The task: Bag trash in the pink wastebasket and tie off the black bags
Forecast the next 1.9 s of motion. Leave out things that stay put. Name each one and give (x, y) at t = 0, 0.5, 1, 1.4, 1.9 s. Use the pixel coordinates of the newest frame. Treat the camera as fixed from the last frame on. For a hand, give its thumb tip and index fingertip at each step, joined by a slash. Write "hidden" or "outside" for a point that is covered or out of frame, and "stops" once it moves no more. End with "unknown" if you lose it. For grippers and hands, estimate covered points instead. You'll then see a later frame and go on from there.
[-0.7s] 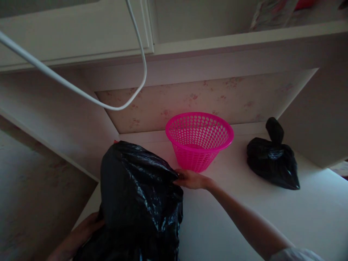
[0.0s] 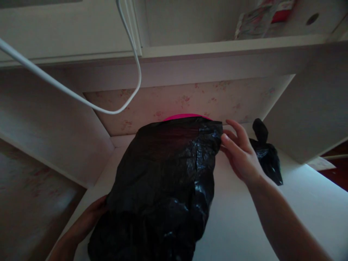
loose black trash bag: (160, 192) (165, 200) (183, 202) (190, 201) (189, 201)
left hand: (113, 210)/(116, 199) (133, 194)/(139, 191) (154, 199)/(155, 194) (146, 183)/(147, 179) (133, 181)/(127, 168)
right hand: (220, 150)/(217, 137) (199, 201)/(209, 177) (220, 184)/(217, 180) (245, 184)/(243, 178) (244, 180)/(242, 173)

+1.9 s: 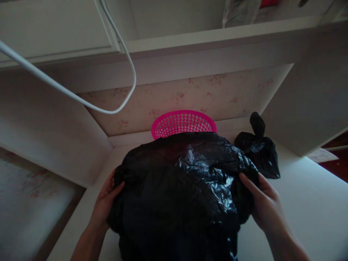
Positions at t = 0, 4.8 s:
loose black trash bag: (182, 197) (143, 204)
left hand: (127, 179)/(122, 167) (96, 173)/(120, 170)
right hand: (236, 174)/(236, 167) (203, 246)/(187, 220)

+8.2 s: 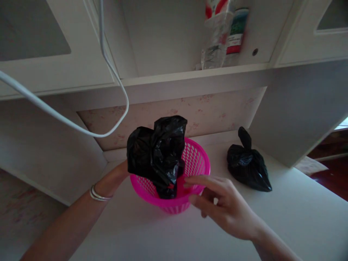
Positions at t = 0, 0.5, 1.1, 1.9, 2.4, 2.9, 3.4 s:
loose black trash bag: hidden (159, 160) (160, 168) (171, 180) (171, 178) (173, 174) (173, 175)
right hand: (189, 190)/(183, 179) (183, 137)/(185, 124) (189, 145)/(182, 143) (206, 178)/(203, 155) (197, 145)/(193, 143) (189, 140)/(186, 144) (195, 144)/(196, 146)

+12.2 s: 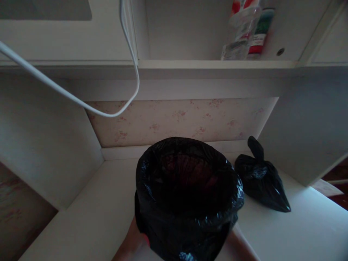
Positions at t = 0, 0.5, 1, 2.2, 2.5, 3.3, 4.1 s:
loose black trash bag: hidden hidden (195, 195) (187, 189) (185, 189) (187, 196) (180, 172)

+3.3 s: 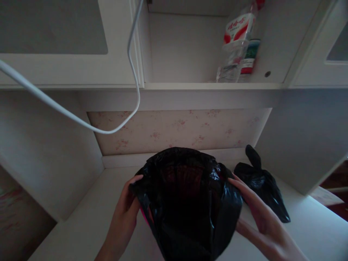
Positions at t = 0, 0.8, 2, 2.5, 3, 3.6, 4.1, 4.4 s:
loose black trash bag: (188, 207) (181, 182) (150, 172) (120, 189) (123, 191) (114, 186) (111, 228) (116, 222)
pink plastic wastebasket: hidden (187, 226) (193, 216) (204, 200) stops
left hand: (142, 187)/(142, 178) (136, 171)/(139, 164) (82, 164)/(91, 161) (79, 177)/(81, 180) (93, 172)/(85, 165) (126, 210)/(137, 203) (116, 208)/(113, 217) (128, 194)/(130, 180)
right hand: (231, 214)/(227, 181) (217, 156)/(214, 152) (231, 198)/(237, 217) (261, 188)/(255, 186) (244, 235)/(241, 237) (230, 237)/(229, 238) (227, 244)/(226, 254) (226, 244)/(229, 258)

